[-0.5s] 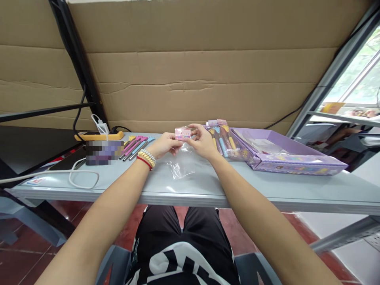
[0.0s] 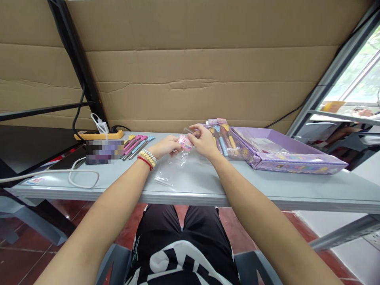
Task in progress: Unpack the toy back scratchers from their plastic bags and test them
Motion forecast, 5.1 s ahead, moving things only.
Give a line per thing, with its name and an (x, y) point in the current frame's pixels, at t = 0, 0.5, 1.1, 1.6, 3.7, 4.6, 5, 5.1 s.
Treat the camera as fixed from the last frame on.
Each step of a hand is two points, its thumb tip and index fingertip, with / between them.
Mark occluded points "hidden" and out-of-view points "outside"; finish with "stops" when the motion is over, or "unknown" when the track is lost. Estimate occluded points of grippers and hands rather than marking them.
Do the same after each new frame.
clear plastic bag: (173, 164) (171, 164) (162, 135) (168, 138) hidden hidden hidden hidden
pink paper label: (185, 142) (185, 144) (175, 147) (169, 149) stops
left hand: (182, 150)/(182, 151) (182, 151)/(181, 152) (162, 126)/(161, 124) (165, 127)/(161, 127) (181, 141)/(179, 140) (180, 151)/(179, 152) stops
right hand: (189, 136)/(188, 130) (187, 139)/(190, 142) unknown

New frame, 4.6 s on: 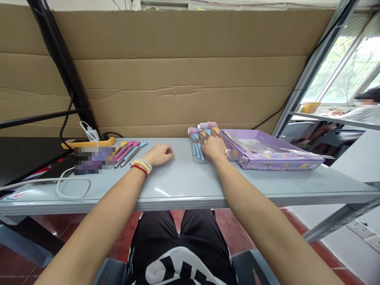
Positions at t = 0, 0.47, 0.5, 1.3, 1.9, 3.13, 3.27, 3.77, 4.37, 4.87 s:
blue toy back scratcher: (208, 133) (210, 142) (210, 142) (161, 136) (160, 135) (162, 134) (165, 133) (165, 139) (208, 114) (203, 129)
clear plastic bag: (206, 130) (208, 138) (208, 138) (153, 132) (152, 132) (152, 130) (153, 130) (153, 134) (150, 142) (181, 161)
lilac paper label: (204, 125) (202, 126) (202, 125) (130, 125) (124, 125) (125, 119) (126, 120) (125, 122) (125, 128) (181, 135)
blue handle sleeve: hidden hidden hidden (174, 143) (175, 141) (176, 140) (179, 140) (179, 144) (211, 123) (192, 138)
left hand: (173, 156)/(172, 156) (173, 157)/(172, 158) (173, 157)/(172, 158) (170, 135)/(168, 138) (165, 131)/(163, 135) (152, 124)/(149, 128) (145, 122)/(146, 127) (142, 126)/(143, 128) (142, 129)/(140, 131) (182, 145)/(177, 141)
right hand: (204, 145)/(207, 140) (209, 144)/(213, 142) (209, 143)/(213, 141) (181, 144)/(180, 145) (181, 147)/(184, 148) (181, 143)/(185, 147) (183, 142)/(186, 146) (182, 146)/(185, 149) (210, 125)/(210, 129) (184, 137)/(190, 139)

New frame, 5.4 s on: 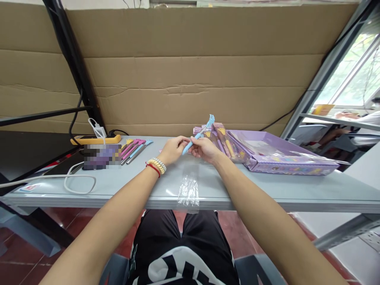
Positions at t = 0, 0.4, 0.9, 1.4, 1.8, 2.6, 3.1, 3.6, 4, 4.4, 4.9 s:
blue toy back scratcher: (198, 135) (202, 134) (201, 134) (213, 131) (217, 126) (221, 128) (229, 132) (232, 136) (231, 130) (230, 127) (228, 126)
lilac paper label: (190, 143) (193, 152) stops
blue handle sleeve: (189, 145) (191, 141) (193, 142) (189, 144) (190, 145) (191, 148) (188, 149) (180, 146) (154, 131) hidden hidden
left hand: (188, 142)/(192, 144) (186, 145)/(189, 148) (188, 145)/(190, 149) (191, 144)/(187, 152) (194, 148)/(193, 153) (203, 153)/(191, 155) (201, 154)/(186, 158) (186, 144)/(180, 152) (153, 134)/(155, 136) (146, 148)/(143, 145) unknown
right hand: (186, 139)/(189, 148) (192, 133)/(194, 140) (195, 129)/(195, 136) (215, 119)/(216, 127) (199, 125)/(204, 138) (199, 131)/(210, 140) (200, 133)/(214, 140) (226, 124)/(225, 138) (232, 121)/(225, 134) (227, 120)/(221, 133) (224, 118)/(219, 134)

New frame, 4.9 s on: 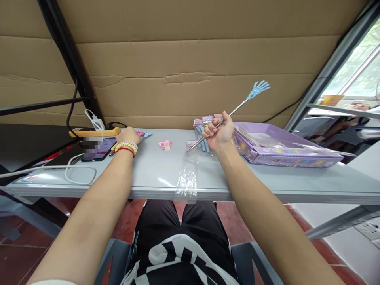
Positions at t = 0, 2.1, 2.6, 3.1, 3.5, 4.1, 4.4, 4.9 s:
blue toy back scratcher: (229, 116) (138, 144) stops
clear plastic bag: (188, 172) (188, 172) (188, 172) (188, 172) (188, 172) (191, 169) (192, 174) (176, 198)
lilac paper label: (191, 143) (191, 143) (191, 143) (191, 143) (191, 143) (187, 138) (178, 134) (183, 146)
right hand: (225, 108)/(218, 125) (193, 122)/(192, 127) (188, 127)/(190, 137) (187, 128)/(188, 139) (191, 125)/(190, 137) (191, 156)/(195, 148) (186, 154)/(190, 143) (186, 142)/(186, 141)

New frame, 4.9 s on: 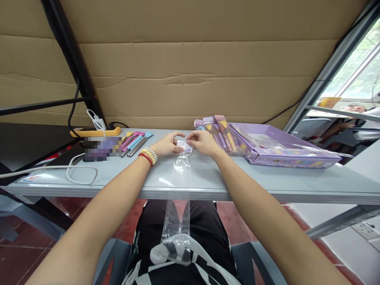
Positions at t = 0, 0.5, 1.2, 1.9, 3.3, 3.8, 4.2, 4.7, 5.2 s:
clear plastic bag: (179, 198) (167, 195) (159, 188) (164, 179) (244, 90) (273, 104) hidden hidden hidden
lilac paper label: (185, 146) (188, 145) (186, 146) (183, 147) (168, 145) stops
left hand: (185, 152)/(186, 138) (186, 150)/(184, 139) (182, 150)/(186, 134) (172, 138)/(172, 128) (162, 119)/(159, 121) (171, 130)/(168, 129) (174, 137)/(172, 135) (174, 139)/(173, 137) (175, 141)/(173, 143)
right hand: (188, 142)/(188, 142) (191, 140)/(193, 137) (189, 143)/(190, 143) (183, 143)/(184, 143) (224, 110)/(227, 114) (267, 108)/(268, 106) unknown

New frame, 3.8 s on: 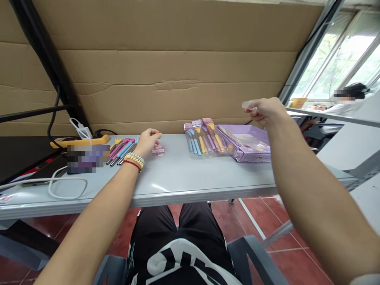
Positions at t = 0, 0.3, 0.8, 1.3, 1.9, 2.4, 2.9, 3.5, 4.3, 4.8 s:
yellow toy back scratcher: (217, 137) (217, 137) (217, 137) (217, 137) (206, 128) (166, 137) (162, 133) (162, 135) (177, 137) (201, 118)
clear bag with pink header: (216, 135) (216, 135) (216, 135) (216, 135) (203, 124) (157, 133) (151, 130) (154, 132) (158, 131) (139, 130)
left hand: (162, 135)/(159, 135) (165, 142)/(163, 140) (166, 144)/(164, 142) (166, 146)/(164, 148) (172, 145)/(170, 147) (173, 133)/(171, 139) (162, 129)/(162, 132) (163, 130)/(162, 133) (153, 127)/(152, 128) (128, 128)/(125, 129)

